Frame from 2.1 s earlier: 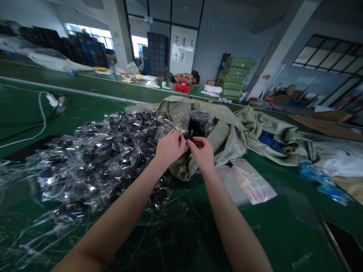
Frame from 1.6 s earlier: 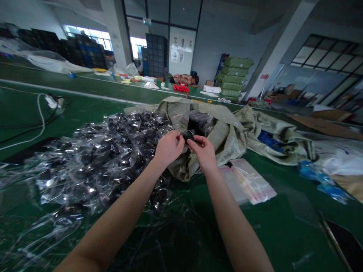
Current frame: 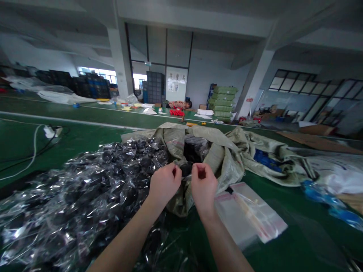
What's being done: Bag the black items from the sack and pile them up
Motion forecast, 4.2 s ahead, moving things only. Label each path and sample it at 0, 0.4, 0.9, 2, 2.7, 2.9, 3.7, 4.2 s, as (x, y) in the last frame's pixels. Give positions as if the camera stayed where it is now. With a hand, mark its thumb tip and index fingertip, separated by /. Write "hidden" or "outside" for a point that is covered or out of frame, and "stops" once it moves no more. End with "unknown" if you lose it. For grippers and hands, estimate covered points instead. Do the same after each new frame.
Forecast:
black oval item: (186, 168) (186, 177) (187, 185) (182, 186) (182, 191) (183, 187) (190, 197) (181, 190)
clear plastic bag: (186, 172) (186, 176) (187, 181) (183, 178) (183, 181) (184, 180) (191, 188) (186, 180)
left hand: (177, 166)/(176, 175) (178, 170)/(176, 179) (181, 171)/(180, 181) (181, 168)/(183, 167) (178, 167)/(180, 171) (179, 168)/(180, 173) (193, 190)/(188, 186) (183, 166)/(183, 173)
right hand: (196, 165)/(195, 167) (193, 166)/(193, 170) (192, 168)/(192, 170) (186, 177)/(191, 180) (190, 173)/(197, 177) (193, 171)/(199, 175) (195, 172)/(195, 175) (197, 169)/(198, 171)

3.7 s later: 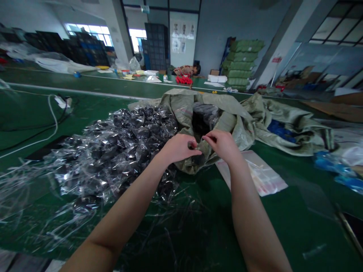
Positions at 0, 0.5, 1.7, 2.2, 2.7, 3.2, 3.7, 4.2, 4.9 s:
black oval item: (198, 159) (190, 152) (186, 141) (188, 151) (190, 153) (190, 157) (190, 155) (191, 154) (207, 145)
clear plastic bag: (199, 152) (195, 144) (189, 135) (190, 145) (190, 148) (189, 148) (191, 149) (191, 149) (207, 134)
left hand: (201, 153)/(196, 150) (192, 131)/(192, 138) (178, 120)/(180, 129) (191, 134)/(196, 134) (191, 134)/(193, 135) (180, 124)/(183, 128) (193, 135)/(195, 136) (188, 132)/(190, 134) (183, 128)/(183, 127)
right hand: (204, 137)/(204, 141) (206, 134)/(207, 136) (203, 127)/(202, 128) (194, 135)/(191, 136) (195, 135)/(192, 138) (195, 138)/(192, 142) (195, 138)/(191, 139) (194, 138)/(191, 140) (220, 122)/(217, 125)

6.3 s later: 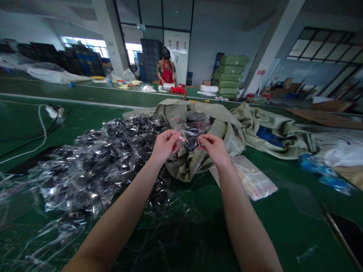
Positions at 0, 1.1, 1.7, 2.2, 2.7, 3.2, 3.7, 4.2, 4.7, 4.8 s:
black oval item: (191, 144) (190, 146) (188, 147) (188, 145) (190, 142) (143, 113) hidden hidden hidden hidden
clear plastic bag: (189, 138) (188, 142) (188, 144) (189, 143) (190, 139) (144, 114) hidden hidden hidden hidden
left hand: (182, 132)/(182, 140) (181, 136)/(182, 134) (179, 138)/(180, 139) (187, 142)/(181, 138) (188, 138)/(183, 143) (149, 119)/(146, 121) unknown
right hand: (198, 138)/(198, 139) (198, 138)/(196, 137) (197, 142)/(194, 139) (199, 140)/(195, 139) (197, 137)/(196, 131) (214, 131)/(213, 126) unknown

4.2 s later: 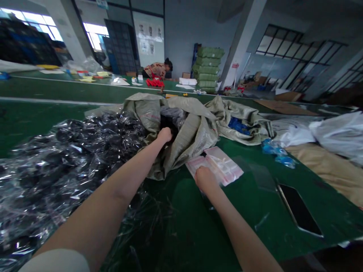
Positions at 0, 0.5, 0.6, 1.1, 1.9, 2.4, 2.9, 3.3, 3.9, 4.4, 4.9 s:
black oval item: hidden (169, 151) (163, 155) (153, 158) (153, 158) (153, 158) (153, 158) (153, 158) (153, 158) (163, 150) (144, 145)
clear plastic bag: (199, 169) (199, 169) (199, 170) (178, 154) (152, 147) (147, 141) (146, 145) (147, 140) (137, 137) (145, 143) (139, 142)
left hand: (173, 136)/(170, 134) (167, 151)/(166, 152) (163, 154)/(161, 156) (151, 137)/(149, 149) (147, 144)/(147, 148) (147, 143)/(142, 135) (144, 144)/(143, 147) (139, 142)/(138, 146) (131, 141)/(131, 144) (135, 143)/(136, 144) (137, 145)/(136, 146)
right hand: (198, 173)/(198, 174) (196, 174)/(197, 175) (196, 172)/(198, 174) (179, 143)/(184, 147) (148, 139)/(153, 144) (153, 138)/(153, 144) (144, 146)/(153, 144) (153, 144)/(157, 134) (158, 138)/(158, 136) (161, 154)/(161, 147) (142, 147)/(149, 144)

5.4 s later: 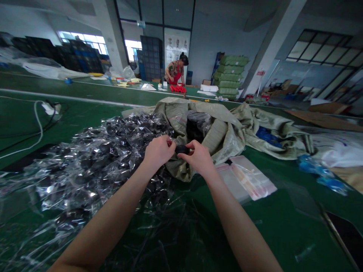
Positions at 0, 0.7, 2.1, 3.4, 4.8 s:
black oval item: (182, 150) (183, 145) (182, 135) (192, 135) (186, 167)
clear plastic bag: (176, 144) (180, 143) (184, 132) (192, 128) (189, 156)
left hand: (173, 142)/(171, 147) (177, 142)/(175, 148) (174, 132)/(173, 134) (184, 131)/(185, 134) (188, 146)/(187, 150)
right hand: (179, 155)/(186, 149) (182, 150)/(185, 142) (193, 128)/(191, 123) (201, 126)/(200, 120) (195, 142)/(195, 135)

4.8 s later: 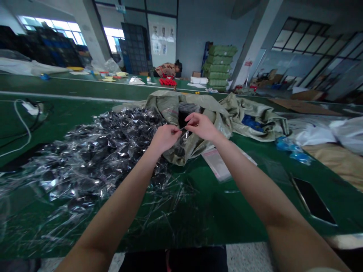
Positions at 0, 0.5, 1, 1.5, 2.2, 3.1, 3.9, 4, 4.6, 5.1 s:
black oval item: (180, 150) (178, 151) (177, 151) (184, 148) (183, 149) (183, 146) (186, 145) stops
left hand: (180, 132)/(180, 136) (176, 134)/(175, 138) (174, 132)/(173, 138) (175, 129)/(176, 136) (178, 136)/(177, 138) (178, 131)/(176, 136) (189, 132)/(189, 133) (189, 132)/(189, 134) (182, 124)/(183, 127) (187, 133)/(187, 132)
right hand: (186, 128)/(185, 122) (187, 140)/(186, 138) (183, 143)/(183, 143) (192, 135)/(193, 138) (196, 133)/(197, 135) (192, 134)/(192, 136) (191, 136)/(188, 132) (191, 136)/(188, 132) (190, 137)/(187, 136) (190, 136)/(187, 135)

